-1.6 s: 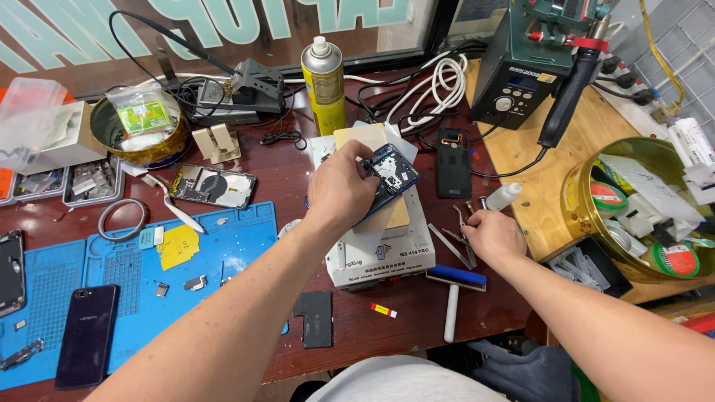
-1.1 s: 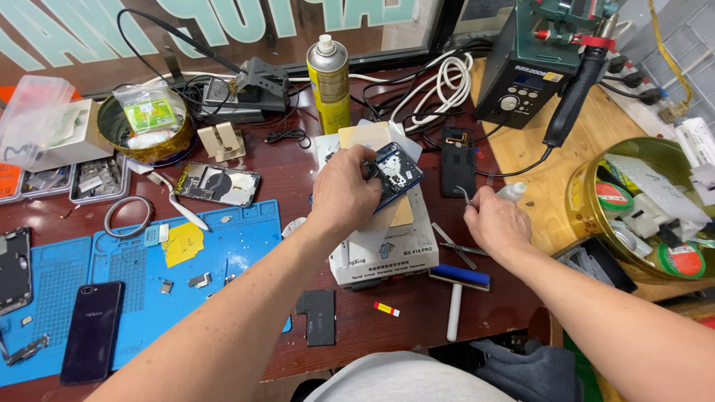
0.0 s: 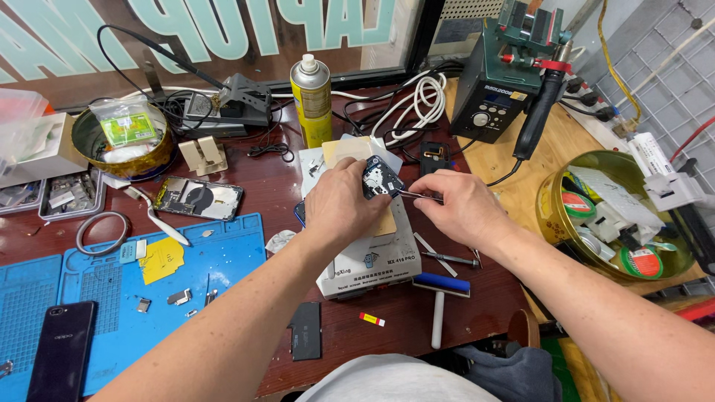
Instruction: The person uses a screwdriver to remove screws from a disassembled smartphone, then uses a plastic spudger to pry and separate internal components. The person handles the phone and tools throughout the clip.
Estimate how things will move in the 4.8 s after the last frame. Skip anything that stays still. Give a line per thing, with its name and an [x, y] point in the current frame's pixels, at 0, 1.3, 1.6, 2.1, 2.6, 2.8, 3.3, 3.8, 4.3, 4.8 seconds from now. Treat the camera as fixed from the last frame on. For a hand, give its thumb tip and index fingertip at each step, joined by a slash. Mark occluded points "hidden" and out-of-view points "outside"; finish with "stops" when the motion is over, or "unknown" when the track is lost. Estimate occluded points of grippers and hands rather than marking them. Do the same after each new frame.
curved metal tweezers: [420, 197] [415, 180] [401, 156] [408, 171] [408, 167] [407, 167] [408, 168] [406, 166] [404, 147] [405, 163]
right hand: [418, 202]/[416, 191] [423, 189]/[418, 182] [393, 169]/[396, 176] [383, 171]/[386, 168] [383, 171]/[384, 167] [384, 170]/[385, 168] [383, 171]/[384, 168] [387, 166]/[387, 168] [400, 135]/[396, 159] [388, 169]/[387, 167]

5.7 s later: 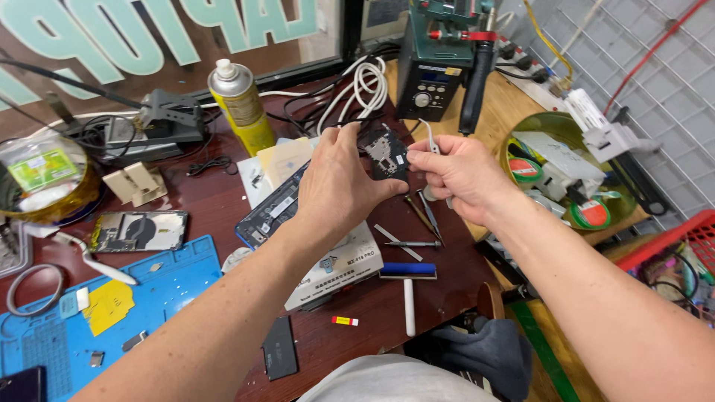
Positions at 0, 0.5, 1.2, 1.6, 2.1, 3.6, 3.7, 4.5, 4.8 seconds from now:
blue opened smartphone: [279, 209] [279, 209] [279, 209] [311, 187] [313, 188] [296, 206] [296, 206] [315, 189] [315, 188]
curved metal tweezers: [435, 152] [525, 175] [502, 166] [333, 139] [296, 168] [400, 204] [404, 210] [430, 216] [433, 221]
black motherboard cover plate: [385, 153] [493, 172] [463, 183] stops
left hand: [400, 193]/[355, 130] [453, 198]/[433, 167] [392, 197]/[381, 186] [325, 203]/[289, 185] [327, 217]/[289, 190] [184, 248]/[166, 217] [195, 262]/[159, 214] [331, 220]/[326, 175] [327, 216]/[328, 179]
right hand: [414, 155]/[411, 154] [502, 179]/[507, 180] [489, 166]/[491, 181] [352, 148]/[352, 139] [325, 168]/[324, 160] [391, 177]/[393, 177] [398, 187]/[399, 188] [433, 231]/[439, 222] [432, 235]/[440, 223]

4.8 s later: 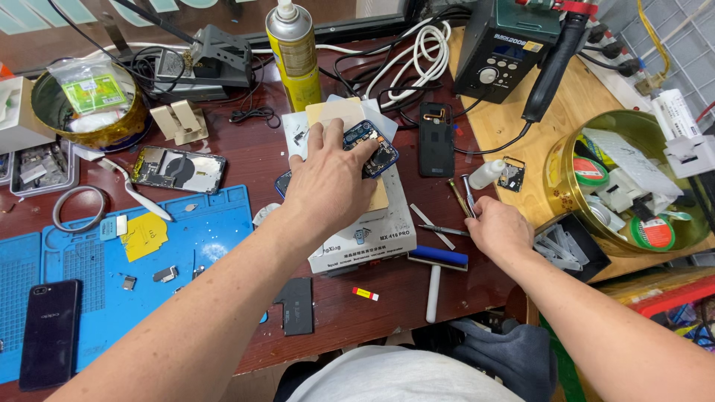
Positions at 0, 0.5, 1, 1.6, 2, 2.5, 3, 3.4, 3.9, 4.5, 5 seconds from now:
blue opened smartphone: [357, 154] [359, 151] [359, 153] [345, 164] [347, 164] [348, 164] [346, 166] [343, 168] [344, 167] [348, 171] [346, 160]
curved metal tweezers: [474, 208] [471, 210] [470, 212] [462, 241] stops
left hand: [370, 184]/[376, 145] [381, 188]/[378, 160] [385, 189]/[378, 151] [344, 207]/[305, 164] [344, 207]/[307, 169] [344, 206]/[305, 165] [348, 213]/[304, 187] [348, 216]/[304, 185] [338, 198]/[301, 172] [298, 189]/[302, 192] [299, 186]/[308, 185]
right hand: [467, 222]/[477, 211] [464, 221]/[474, 209] [464, 223]/[475, 209] [390, 152]/[401, 149] [385, 157]/[397, 152] [384, 164]/[394, 153] [392, 148]/[392, 127] [376, 162]/[374, 135] [374, 158]/[375, 139] [402, 155]/[406, 163] [356, 225]/[357, 228]

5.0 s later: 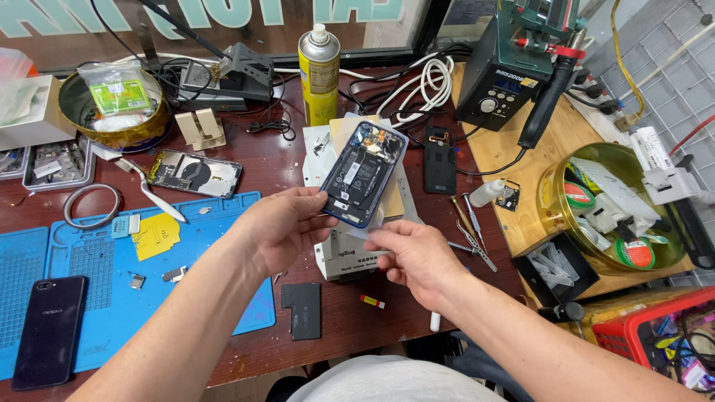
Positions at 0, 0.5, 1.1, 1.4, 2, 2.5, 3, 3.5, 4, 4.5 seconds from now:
left hand: [322, 193]/[330, 194] [359, 216]/[351, 212] [367, 223]/[354, 178] [366, 225]/[356, 181] [366, 223]/[356, 182] [365, 226]/[338, 174] [367, 224]/[340, 174] [368, 225]/[340, 174] [380, 200]/[353, 185] [368, 212]/[355, 192]
right hand: [374, 233]/[374, 236] [407, 229]/[406, 228] [381, 153]/[364, 128] [377, 148]/[351, 133] [375, 156]/[342, 131] [367, 150]/[348, 128] [364, 159]/[337, 123] [363, 158]/[337, 126] [389, 165]/[372, 153] [414, 158]/[404, 141]

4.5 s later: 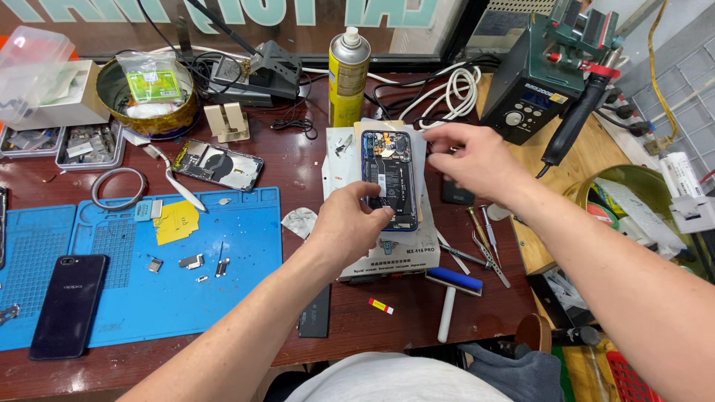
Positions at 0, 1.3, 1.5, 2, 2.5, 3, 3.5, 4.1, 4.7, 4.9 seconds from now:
blue opened smartphone: [389, 179] [443, 175] [443, 175] [443, 175] [410, 176] [386, 174] [383, 172] [387, 173] [391, 178] [386, 175]
flat metal pry strip: [454, 255] [502, 149] [479, 171] [367, 161] [370, 169] [362, 168] [363, 168] [363, 167] [345, 177] [349, 182]
small translucent dropper bottle: [502, 207] [502, 207] [502, 207] [523, 184] [457, 185] [448, 181] [442, 177] [450, 199] [418, 165] [407, 162]
left hand: [390, 213]/[377, 193] [493, 175]/[479, 167] [480, 173]/[480, 181] [359, 180]/[364, 179] [369, 198]/[364, 170] [371, 202]/[365, 174] [372, 201]/[368, 174] [371, 201]/[367, 174] [364, 205]/[355, 186] [368, 211]/[361, 192]
right hand: [438, 164]/[428, 146] [500, 161]/[504, 153] [551, 174]/[554, 163] [511, 190]/[525, 172] [450, 196]/[456, 179] [441, 188]/[456, 177] [435, 188]/[450, 176] [444, 210]/[457, 198] [408, 173]/[419, 157] [398, 170]/[410, 155]

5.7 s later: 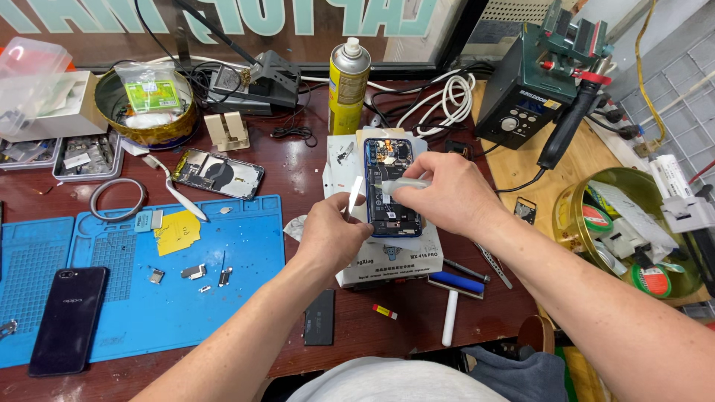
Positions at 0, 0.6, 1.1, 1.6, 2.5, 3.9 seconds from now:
flat metal pry strip: [354, 197] [352, 197] [352, 197] [348, 192] [363, 186] [376, 191]
small translucent dropper bottle: [407, 186] [410, 201] [412, 216] [432, 178] [449, 181] [453, 190]
left hand: [370, 228]/[362, 205] [372, 229]/[364, 205] [372, 230]/[364, 206] [370, 227]/[358, 200] [379, 222]/[360, 183] [387, 181]/[392, 179]
right hand: [398, 193]/[413, 185] [404, 208]/[415, 199] [408, 224]/[416, 218] [423, 187]/[428, 178] [442, 188]/[446, 182] [452, 200]/[455, 179]

